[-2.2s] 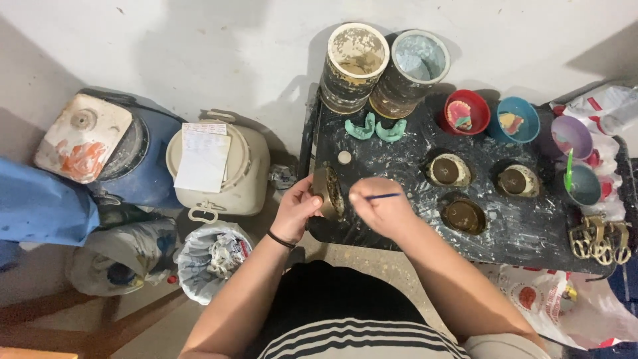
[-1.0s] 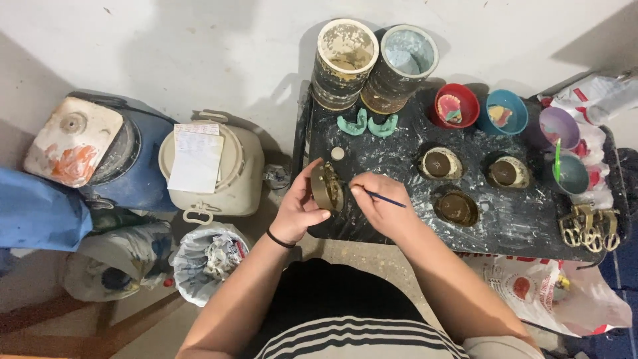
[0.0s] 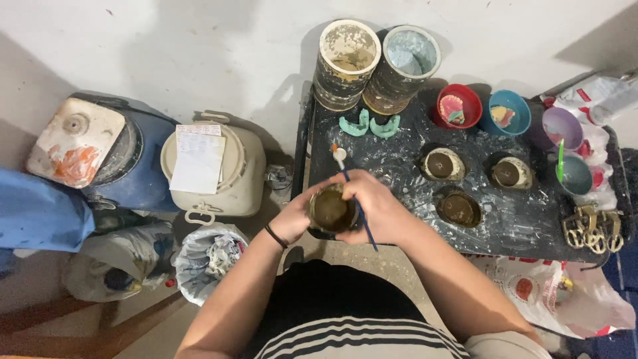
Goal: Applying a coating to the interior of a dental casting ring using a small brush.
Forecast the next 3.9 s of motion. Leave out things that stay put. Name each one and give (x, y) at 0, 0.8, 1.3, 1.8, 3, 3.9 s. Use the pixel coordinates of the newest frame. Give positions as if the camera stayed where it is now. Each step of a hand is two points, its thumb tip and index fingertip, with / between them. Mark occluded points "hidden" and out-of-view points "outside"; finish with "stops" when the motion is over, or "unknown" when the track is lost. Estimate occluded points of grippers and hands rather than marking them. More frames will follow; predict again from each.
small blue-handled brush: (356, 199) (370, 159) (372, 196) (382, 196) (455, 231) (463, 171)
oval brass casting ring: (332, 208) (317, 193) (323, 193) (327, 195) (423, 224) (526, 227)
left hand: (341, 217)/(342, 177) (298, 186)/(308, 170) (306, 182)/(319, 175) (315, 184)/(321, 178) (430, 253)/(434, 196) (442, 239)/(442, 214)
right hand: (336, 234)/(347, 197) (356, 155)/(355, 154) (347, 188)/(350, 194) (355, 189)/(357, 199) (414, 248)/(452, 219) (441, 197)/(457, 168)

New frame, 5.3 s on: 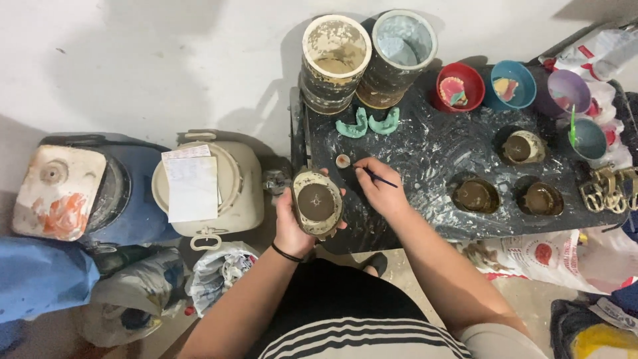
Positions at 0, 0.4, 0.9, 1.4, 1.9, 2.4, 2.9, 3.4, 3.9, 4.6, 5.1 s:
small blue-handled brush: (372, 175) (378, 173) (375, 213) (386, 224) (394, 182) (369, 173) (382, 213) (385, 232) (392, 235) (388, 224) (388, 209)
oval brass casting ring: (317, 203) (319, 203) (328, 214) (329, 210) (322, 201) (321, 203) (331, 207) (337, 213) (336, 212) stops
left hand: (292, 187)/(318, 171) (294, 177)/(326, 178) (310, 187)/(339, 188) (315, 182)/(341, 183) (306, 176)/(329, 175) (305, 179)/(326, 180) (315, 185)/(337, 182) (330, 188)/(334, 187) (323, 186)/(330, 182) (327, 189)/(344, 187) (319, 184)/(344, 185)
right hand: (359, 168)/(356, 167) (363, 169)/(361, 165) (345, 206)/(340, 203) (357, 215)/(354, 216) (382, 178)/(377, 173) (357, 168)/(355, 165) (361, 202)/(357, 204) (362, 215)/(359, 215) (362, 234)/(358, 242) (357, 227)/(350, 236) (366, 212)/(363, 222)

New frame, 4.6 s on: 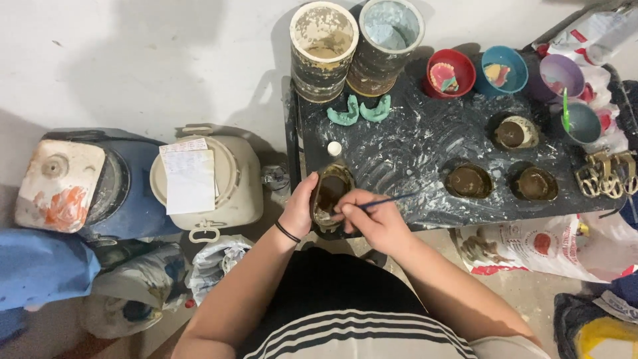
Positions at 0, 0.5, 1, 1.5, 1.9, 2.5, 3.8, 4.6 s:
small blue-handled brush: (375, 203) (376, 189) (364, 157) (353, 203) (353, 198) (361, 220) (361, 156) (366, 194)
oval brass casting ring: (331, 195) (327, 193) (304, 187) (315, 191) (322, 198) (327, 196) (308, 179) (312, 178)
left hand: (318, 173)/(336, 173) (310, 169)/(335, 170) (287, 168)/(309, 167) (296, 168)/(318, 168) (308, 173)/(327, 174) (304, 174)/(320, 175) (308, 195)/(288, 154) (324, 208)/(300, 155)
right hand: (344, 207)/(339, 216) (354, 193)/(351, 203) (350, 153)/(348, 150) (328, 202)/(318, 204) (330, 198)/(323, 203) (332, 223)/(328, 233) (348, 154)/(346, 149) (334, 187)/(334, 193)

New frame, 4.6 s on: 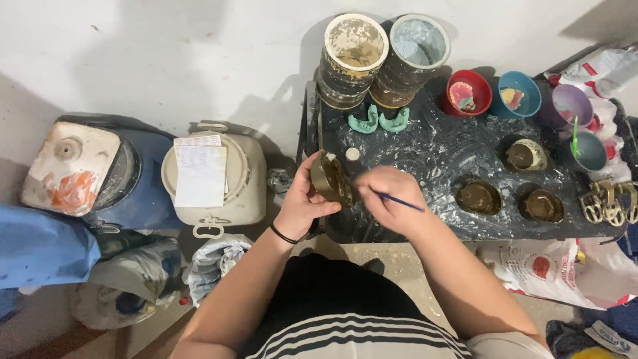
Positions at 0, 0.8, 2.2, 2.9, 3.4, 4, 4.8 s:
small blue-handled brush: (389, 197) (381, 183) (386, 157) (389, 190) (395, 204) (394, 201) (374, 195)
oval brass casting ring: (332, 179) (339, 183) (331, 191) (342, 192) (340, 184) (341, 180) (345, 209)
left hand: (342, 209)/(322, 156) (354, 210)/(328, 159) (313, 185)/(327, 174) (333, 188)/(334, 168) (340, 190)/(332, 153) (341, 195)/(329, 148) (340, 210)/(351, 176)
right hand: (359, 188)/(357, 194) (346, 221)/(360, 169) (374, 154)/(371, 153) (367, 188)/(371, 199) (371, 196)/(372, 207) (371, 197)/(370, 204) (348, 243)/(360, 201)

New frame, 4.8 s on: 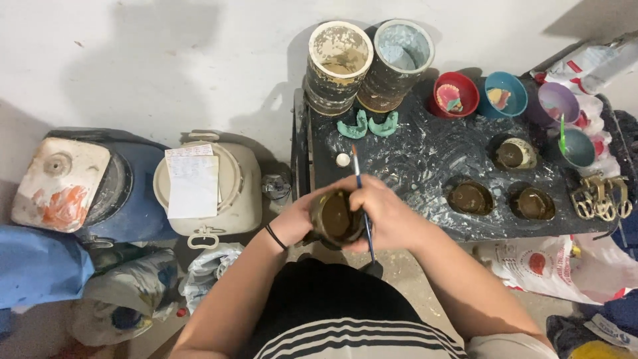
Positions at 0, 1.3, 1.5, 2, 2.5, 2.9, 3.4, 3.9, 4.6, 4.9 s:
small blue-handled brush: (363, 202) (386, 174) (377, 197) (385, 208) (384, 216) (399, 219) (417, 204) (466, 155) (510, 139) (507, 160)
oval brass casting ring: (336, 216) (320, 195) (324, 198) (327, 202) (331, 204) (334, 202) (376, 198) (452, 158) stops
oval brass casting ring: (514, 155) (514, 155) (514, 155) (514, 155) (514, 155) (514, 155) (514, 155) (514, 155) (504, 154) (494, 161)
left hand: (332, 217)/(341, 183) (302, 170)/(333, 194) (307, 172)/(337, 198) (318, 180)/(327, 169) (327, 193)/(326, 169) (328, 194)/(327, 169) (369, 221)/(359, 166) (419, 225)/(410, 181) (425, 229)/(417, 203) (435, 227)/(424, 198)
right hand: (339, 252)/(349, 209) (370, 167)/(359, 167) (352, 191)/(354, 200) (358, 204)/(359, 212) (358, 216)/(361, 224) (371, 212)/(372, 221) (380, 217)/(401, 189) (435, 178)/(458, 148) (515, 174)/(503, 146) (488, 194)/(497, 157)

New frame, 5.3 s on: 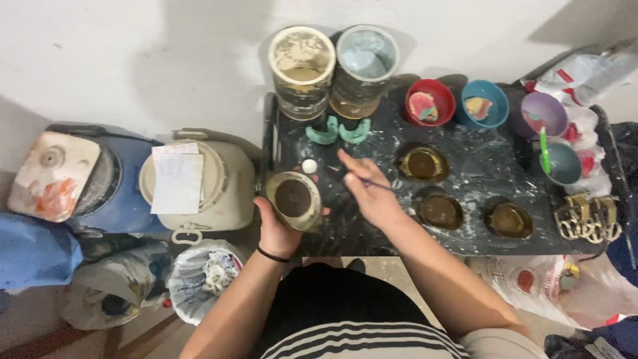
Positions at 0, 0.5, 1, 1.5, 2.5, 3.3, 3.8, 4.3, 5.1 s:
small blue-handled brush: (365, 181) (326, 182) (325, 179) (304, 210) (327, 231) (326, 176) (310, 212) (315, 224) (323, 218)
oval brass casting ring: (294, 199) (259, 194) (267, 197) (275, 205) (280, 207) (264, 204) (279, 210) stops
left hand: (253, 198)/(296, 169) (229, 176)/(269, 165) (244, 177)/(271, 174) (261, 182)/(286, 183) (265, 180)/(291, 181) (245, 184)/(284, 188) (263, 189)/(285, 186) stops
right hand: (354, 176)/(343, 156) (316, 177)/(312, 175) (314, 176)/(312, 172) (279, 198)/(274, 197) (303, 222)/(300, 219) (315, 172)/(315, 169) (289, 204)/(280, 200) (298, 221)/(297, 224) (307, 210)/(300, 208)

